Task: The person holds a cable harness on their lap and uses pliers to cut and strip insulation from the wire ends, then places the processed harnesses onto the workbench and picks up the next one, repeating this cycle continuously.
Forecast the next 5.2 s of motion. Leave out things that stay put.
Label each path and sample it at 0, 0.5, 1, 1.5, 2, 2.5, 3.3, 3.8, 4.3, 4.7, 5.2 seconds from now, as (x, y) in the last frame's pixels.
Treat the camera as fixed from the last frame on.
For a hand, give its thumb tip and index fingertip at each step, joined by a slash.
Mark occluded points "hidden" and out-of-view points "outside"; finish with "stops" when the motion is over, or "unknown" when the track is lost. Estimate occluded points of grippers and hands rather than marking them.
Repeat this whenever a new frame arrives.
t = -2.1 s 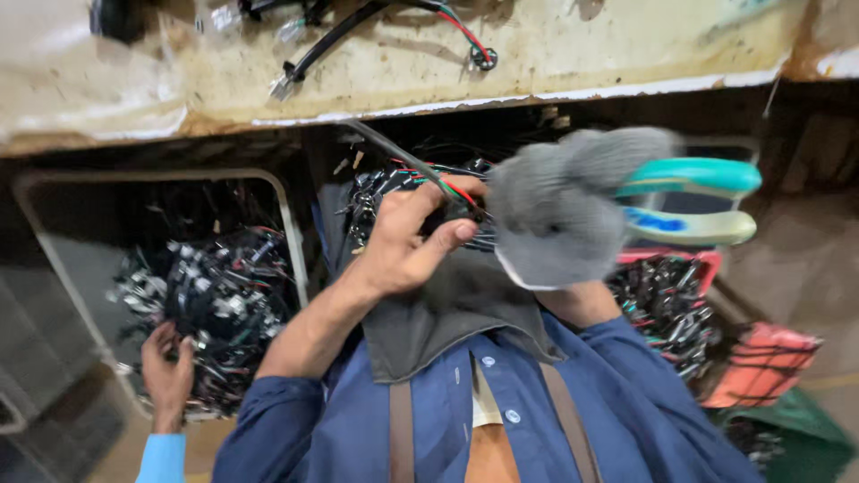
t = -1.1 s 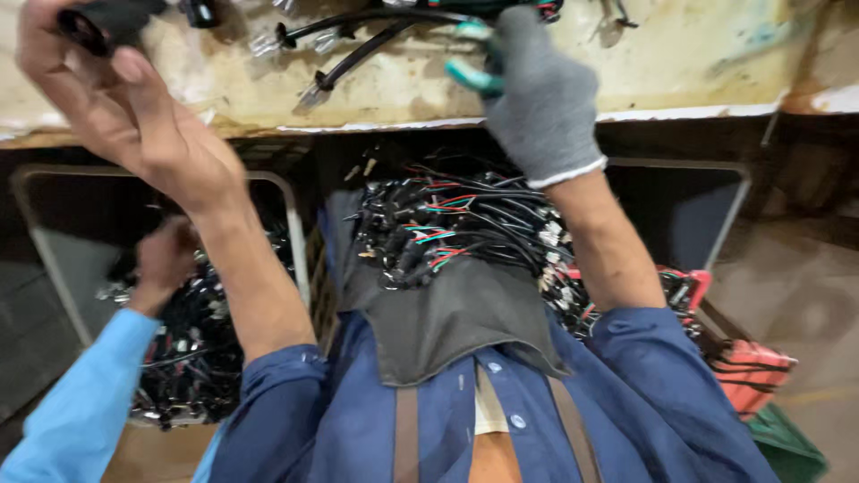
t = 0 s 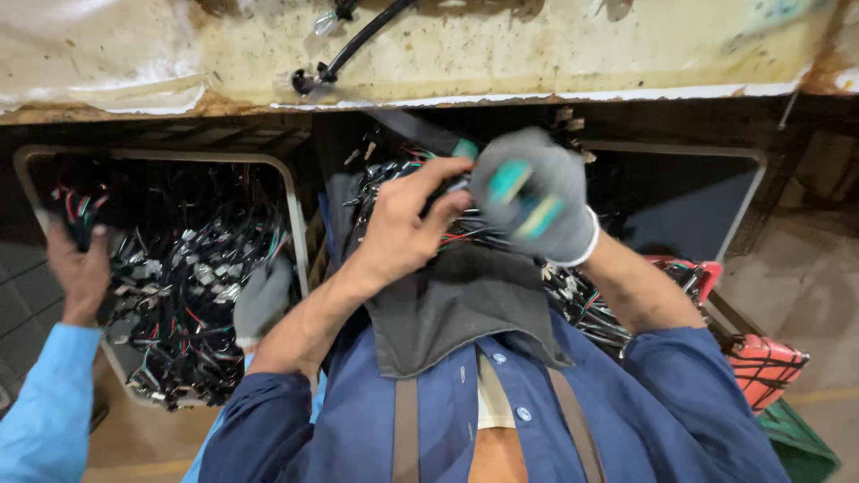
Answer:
teal-handled pliers: (521, 197) (654, 147) outside (497, 88) (512, 116) (531, 152) (786, 29) (484, 128) outside (587, 131) (521, 193)
black cable harness: (423, 131) (402, 154) (495, 237) (495, 237) (495, 237) hidden hidden hidden hidden hidden hidden
black cable harness: hidden hidden hidden outside (513, 26) (493, 64) (497, 116) hidden hidden hidden hidden
black cable harness: hidden hidden hidden hidden hidden hidden hidden (477, 31) outside (486, 50) (450, 66)
black ignition switch barrel: (443, 192) (458, 215) (414, 247) (414, 247) (414, 247) hidden hidden hidden hidden hidden hidden
black ignition switch barrel: hidden hidden hidden outside (250, 59) (441, 179) hidden hidden hidden hidden hidden
black ignition switch barrel: hidden hidden hidden hidden hidden hidden hidden hidden outside (406, 182) (437, 188)
left hand: (460, 188)/(466, 165) (478, 228)/(487, 179) (268, 56)/(200, 22) (204, 1)/outside (228, 88)/(246, 25) (457, 184)/(458, 146) (431, 244)/(462, 214) unknown
right hand: (472, 185)/(482, 181) (512, 145)/(519, 135) outside (523, 104)/(521, 78) (705, 37)/(747, 26) (474, 161)/(478, 157) (729, 4)/outside (509, 103)/(503, 86) (545, 53)/(571, 23) (525, 146)/(529, 142) (477, 165)/(483, 173)

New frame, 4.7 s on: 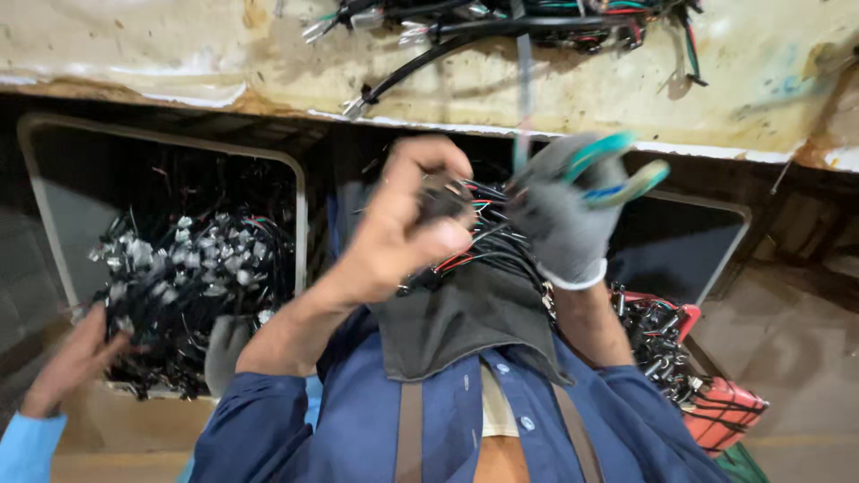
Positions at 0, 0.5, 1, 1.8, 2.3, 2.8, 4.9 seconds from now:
teal-handled pliers: (607, 174) (539, 223) (632, 83) (628, 108) (608, 103) (621, 115) (593, 75)
black cable harness: (523, 87) (489, 97) (498, 96) hidden hidden hidden hidden
black ignition switch barrel: (440, 201) (458, 207) (463, 225) hidden hidden hidden hidden
left hand: (454, 224)/(455, 158) (468, 215)/(470, 190) (485, 241)/(497, 167) unknown
right hand: (547, 180)/(552, 176) (501, 191)/(506, 200) (540, 105)/(533, 118) (619, 106)/(637, 96) (609, 106)/(642, 60) (611, 118)/(646, 83) (618, 64)/(615, 14)

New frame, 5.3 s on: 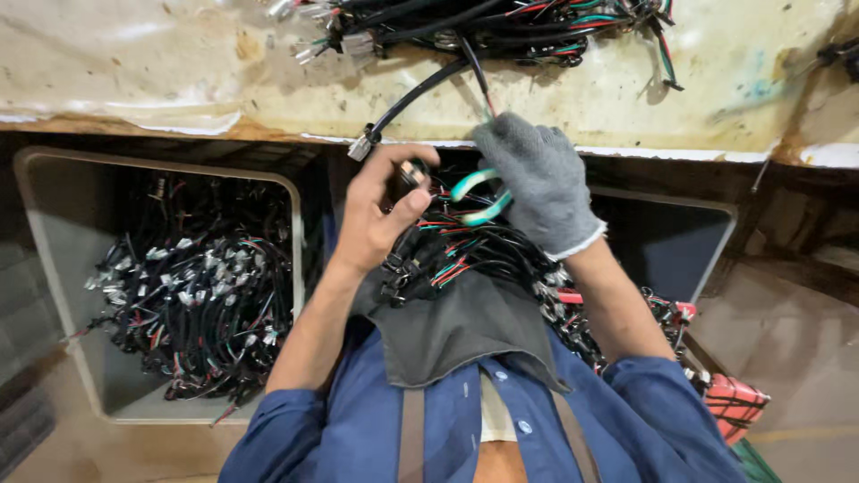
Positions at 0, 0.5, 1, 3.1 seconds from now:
teal-handled pliers: (486, 196) (514, 152) (573, 99) (563, 140)
black cable harness: (475, 67) (496, 70) (518, 55) hidden
black ignition switch barrel: (409, 178) (412, 175) (452, 203) hidden
left hand: (424, 198)/(420, 171) (423, 186)/(429, 164) (460, 216)/(470, 197) unknown
right hand: (491, 178)/(480, 134) (527, 137)/(539, 119) (546, 104)/(559, 55) (562, 139)/(584, 124)

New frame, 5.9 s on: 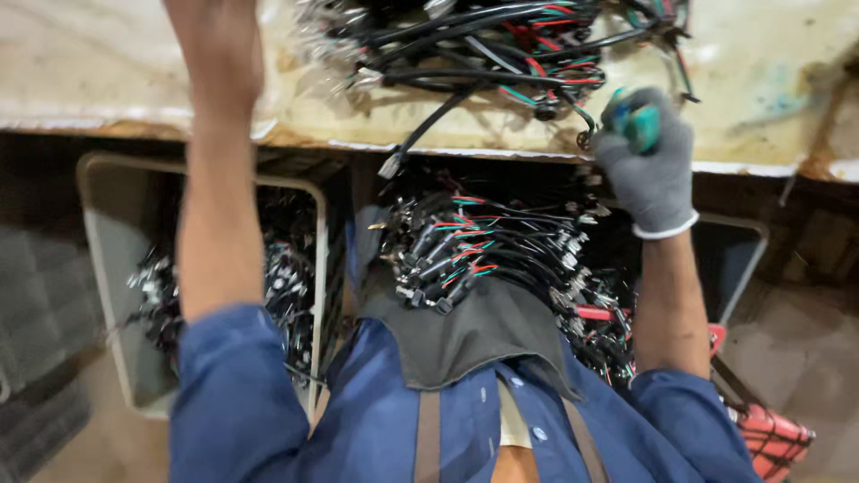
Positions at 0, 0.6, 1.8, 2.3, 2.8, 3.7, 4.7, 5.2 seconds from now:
teal-handled pliers: (634, 121) (681, 186) (511, 83) (540, 161) (534, 135) (569, 234) (486, 86) (600, 96)
black cable harness: (517, 78) (560, 103) (555, 190) hidden hidden hidden hidden hidden
black cable harness: hidden hidden hidden (485, 81) (482, 58) (442, 131) (458, 194) hidden
black ignition switch barrel: hidden (489, 213) (545, 331) hidden hidden hidden hidden hidden
black ignition switch barrel: hidden hidden hidden hidden hidden (477, 223) (485, 289) hidden
left hand: outside (504, 217)/(516, 204) (538, 304)/(594, 232) (430, 206)/(431, 176) unknown
right hand: (600, 126)/(608, 111) (598, 172)/(609, 174) (509, 112)/(526, 92) (539, 147)/(544, 128) (547, 136)/(561, 105) (510, 234)/(516, 239) (459, 87)/(465, 88) (595, 86)/(613, 77)

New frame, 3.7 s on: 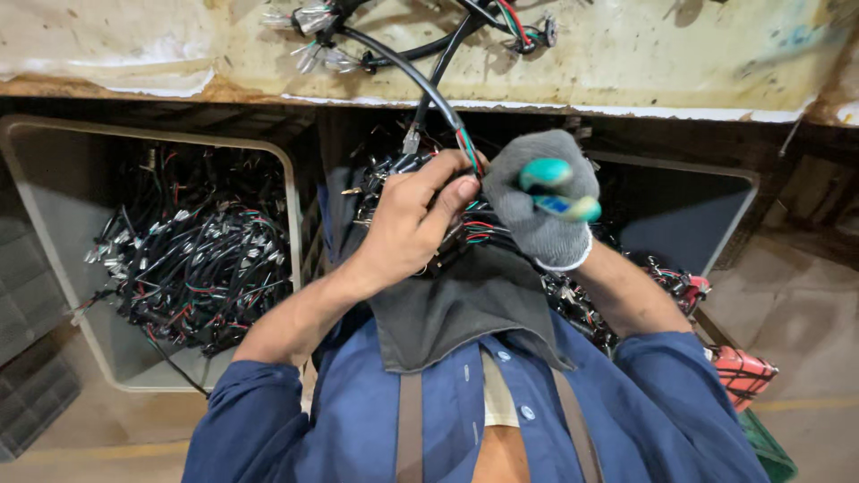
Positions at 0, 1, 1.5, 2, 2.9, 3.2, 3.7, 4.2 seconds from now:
teal-handled pliers: (556, 189) (461, 15) (594, 28) (551, 77) (760, 227) (668, 87) (514, 128) (520, 101)
black cable harness: (413, 75) (433, 149) hidden hidden hidden hidden hidden hidden
black cable harness: hidden hidden outside (455, 2) (447, 73) (447, 100) (504, 274) (504, 274)
black cable harness: hidden hidden hidden hidden hidden hidden outside (455, 11)
black ignition switch barrel: (456, 181) (466, 254) hidden hidden hidden hidden hidden hidden
black ignition switch barrel: hidden hidden hidden hidden (446, 197) (484, 239) (408, 272) (408, 272)
left hand: (465, 184)/(478, 179) (488, 268)/(505, 182) (397, 142)/(418, 110) outside (455, 211)/(465, 184) (481, 251)/(492, 199) (341, 99)/(348, 47) outside
right hand: (492, 192)/(500, 197) (429, 17)/(437, 19) (588, 16)/(608, 3) (563, 84)/(572, 38) (517, 182)/(531, 158) (556, 120)/(575, 85) (501, 103)/(510, 68) (549, 116)/(538, 75)

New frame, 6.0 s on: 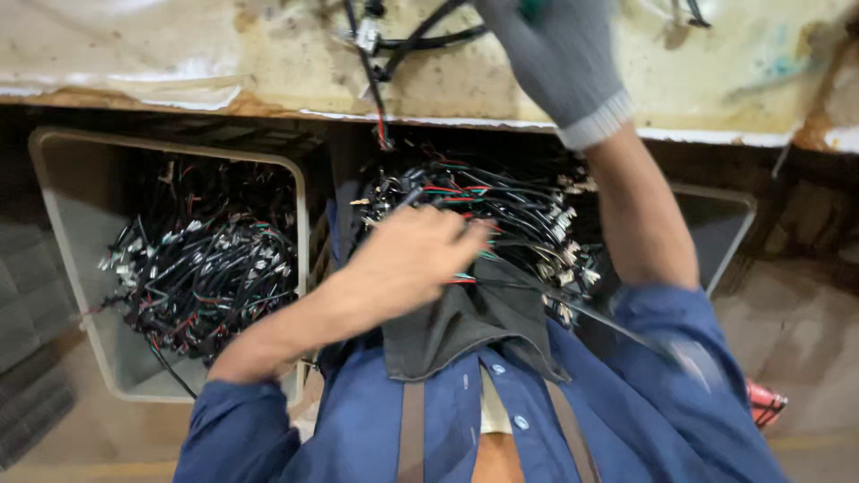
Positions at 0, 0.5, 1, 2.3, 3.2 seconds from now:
teal-handled pliers: (532, 8) (419, 115) (510, 81) (566, 73) (549, 203)
black cable harness: (577, 306) (521, 304) (521, 304) (521, 304) hidden
black cable harness: (365, 60) (357, 60) (446, 64) (454, 26) (387, 103)
black ignition switch barrel: hidden hidden outside (333, 110) (447, 195)
left hand: (447, 269)/(505, 225) (330, 160)/(341, 144) outside (334, 108)/(315, 53) (472, 206)/(474, 177)
right hand: (501, 32)/(510, 25) (383, 134)/(424, 107) (501, 90)/(524, 60) (547, 65)/(562, 35) (493, 186)/(502, 169)

